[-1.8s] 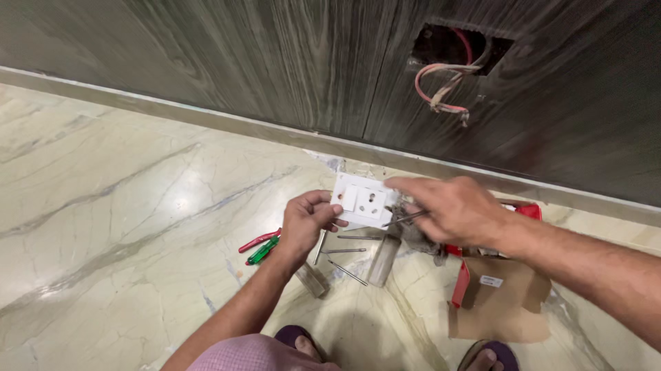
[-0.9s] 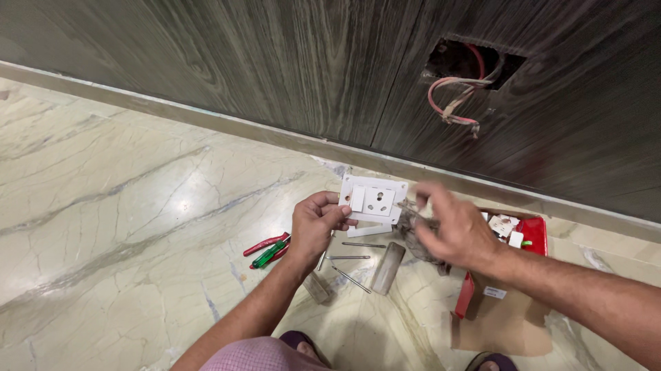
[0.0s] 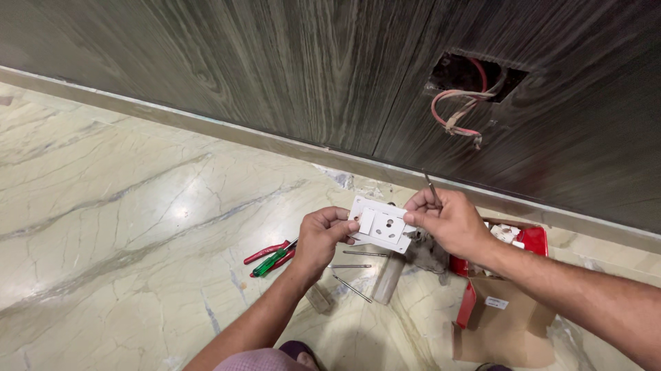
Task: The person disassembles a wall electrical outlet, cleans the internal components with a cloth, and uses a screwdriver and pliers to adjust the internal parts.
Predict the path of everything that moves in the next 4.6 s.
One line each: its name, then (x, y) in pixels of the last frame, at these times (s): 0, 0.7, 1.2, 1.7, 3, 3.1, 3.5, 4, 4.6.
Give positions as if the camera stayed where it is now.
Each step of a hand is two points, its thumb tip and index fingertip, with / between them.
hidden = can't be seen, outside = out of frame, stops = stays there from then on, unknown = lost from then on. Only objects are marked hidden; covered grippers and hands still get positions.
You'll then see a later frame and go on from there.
white switch and socket plate: (381, 224) (327, 191) (329, 189) (333, 190) (333, 190) (328, 189) (328, 202) (328, 208) (330, 217)
dark green-handled screwdriver: (434, 192) (395, 234) (362, 249) (371, 249) stops
left hand: (355, 224)/(357, 222) (304, 196)/(306, 193) (307, 199)/(312, 194) (308, 201)/(314, 192) (320, 197)/(313, 187) (319, 200)/(309, 179) (314, 200)/(314, 188) (315, 212)/(311, 212) (319, 214)/(316, 213)
right hand: (406, 216)/(407, 213) (404, 243)/(402, 243) (376, 245)/(374, 233) (356, 194)/(356, 196) (358, 198)/(362, 194) (356, 205)/(356, 194) (360, 210)/(353, 200) (351, 221)/(359, 218) (348, 228)/(348, 220)

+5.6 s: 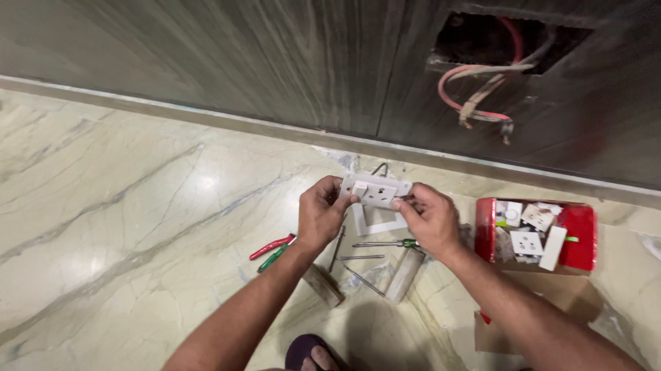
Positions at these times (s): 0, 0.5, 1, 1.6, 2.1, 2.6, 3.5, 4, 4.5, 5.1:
white switch and socket plate: (375, 192) (346, 206) (353, 215) (352, 211) (355, 198) (360, 196) (353, 199) (352, 208) (345, 214) (346, 206)
left hand: (354, 198)/(350, 191) (301, 191)/(353, 169) (312, 193)/(362, 183) (310, 189)/(360, 183) (334, 192)/(345, 186) (341, 194)/(335, 194) (338, 198)/(339, 194) (337, 197)/(341, 197) (321, 190)/(357, 188) (320, 183)/(341, 162)
right hand: (394, 204)/(404, 203) (376, 227)/(375, 220) (366, 217)/(361, 201) (378, 199)/(373, 176) (374, 185)/(373, 185) (374, 195)/(372, 182) (367, 198)/(366, 190) (371, 197)/(367, 192) (367, 203)/(370, 181) (373, 198)/(367, 189)

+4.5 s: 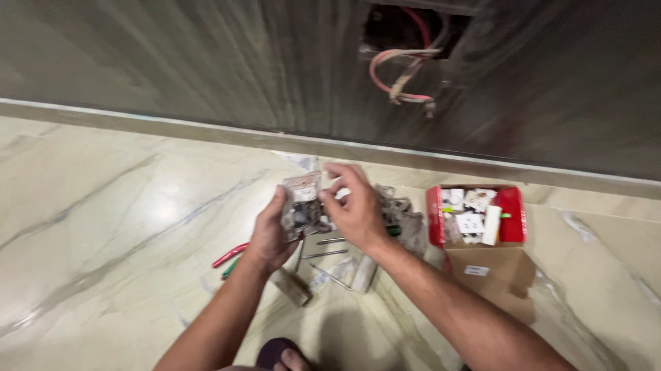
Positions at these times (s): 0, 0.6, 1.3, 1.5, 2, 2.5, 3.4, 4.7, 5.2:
white switch and socket plate: (306, 205) (305, 197) (263, 200) (264, 203) (289, 200) (273, 203) (284, 198) (339, 191) (363, 207)
left hand: (280, 184)/(316, 181) (279, 177)/(299, 157) (226, 185)/(256, 163) (225, 188)/(259, 166) (251, 185)/(277, 171) (240, 188)/(267, 164) (255, 164)/(296, 162) (325, 153)/(361, 166) (354, 166)/(390, 174)
right hand: (325, 194)/(327, 173) (329, 186)/(322, 178) (344, 233)/(344, 232) (340, 240)/(340, 238) (300, 230)/(309, 187) (351, 185)/(354, 172) (391, 248)/(397, 238) (426, 158)/(424, 157) (411, 204)/(409, 197)

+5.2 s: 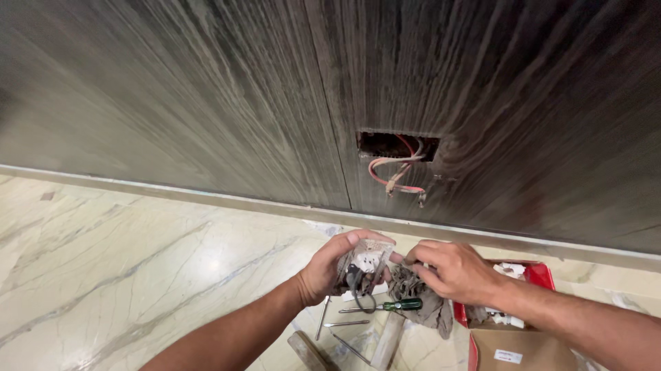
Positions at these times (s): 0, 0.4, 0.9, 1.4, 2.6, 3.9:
white switch and socket plate: (365, 268) (357, 274) (326, 245) (320, 254) (315, 229) (325, 228)
dark green-handled screwdriver: (384, 306) (384, 306) (384, 306) (374, 298) (398, 264) (393, 280)
left hand: (356, 233)/(391, 241) (346, 225)/(389, 247) (318, 207)/(354, 224) (303, 218)/(344, 230) (286, 208)/(332, 187) (301, 215)/(340, 196)
right hand: (415, 270)/(413, 263) (407, 283)/(408, 274) (388, 310)/(385, 309) (394, 302)/(391, 294) (436, 270)/(417, 234) (431, 280)/(408, 263)

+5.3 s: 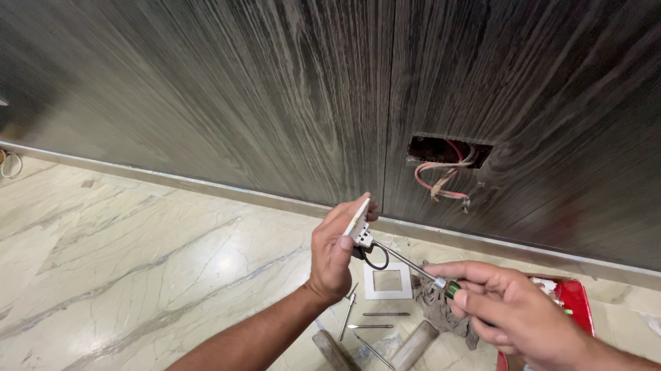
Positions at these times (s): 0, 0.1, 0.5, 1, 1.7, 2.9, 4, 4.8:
white switch and socket plate: (358, 227) (361, 229) (358, 226) (360, 227) (359, 230) (361, 236) (379, 262) (365, 242)
dark green-handled screwdriver: (442, 283) (444, 286) (439, 284) (442, 285) (445, 288) (445, 290) (420, 318) (444, 280)
left hand: (349, 239)/(368, 196) (351, 241)/(369, 197) (348, 239)/(367, 196) (349, 239)/(369, 198) (349, 238)/(368, 200) (349, 244)/(371, 205) (352, 222)/(403, 223) (337, 210)/(381, 204)
right hand: (458, 298)/(434, 276) (454, 300)/(433, 271) (453, 295)/(435, 272) (457, 293)/(440, 277) (459, 293)/(447, 306) (453, 307)/(451, 301) (419, 316)/(398, 286) (456, 295)/(438, 274)

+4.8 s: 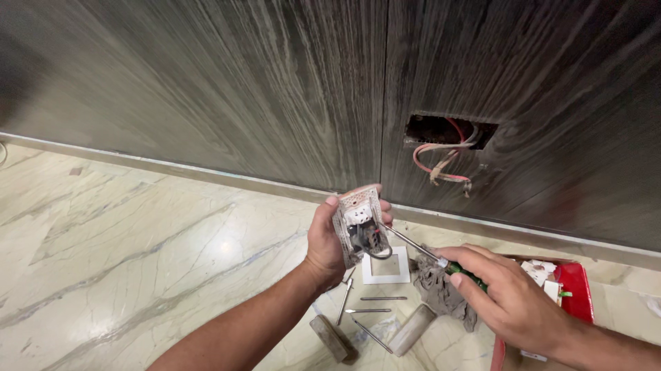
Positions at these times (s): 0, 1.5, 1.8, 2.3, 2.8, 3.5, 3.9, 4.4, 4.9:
white switch and socket plate: (362, 226) (308, 231) (303, 247) (302, 247) (307, 238) (313, 238) (322, 233) (337, 240) (345, 256)
dark green-handled screwdriver: (444, 264) (354, 288) (323, 307) stops
red-handled pliers: hidden (310, 288) (310, 288) (309, 299) (342, 283) (376, 286) (382, 299) (464, 302) (442, 300)
light green-handled screwdriver: hidden (289, 303) (289, 303) (295, 315) (317, 321) (337, 355) stops
left hand: (332, 193)/(377, 187) (276, 205)/(324, 197) (270, 218)/(320, 211) (271, 217)/(323, 213) (275, 209)/(328, 205) (283, 209)/(332, 203) (298, 206)/(340, 202) (319, 209)/(357, 219) (327, 220)/(371, 228)
right hand: (454, 278)/(436, 257) (401, 299)/(393, 289) (350, 298)/(342, 283) (344, 301)/(340, 286) (371, 270)/(366, 267) (386, 262)/(380, 269) (394, 302)/(398, 305) (468, 316)/(485, 332) (449, 309)/(438, 303)

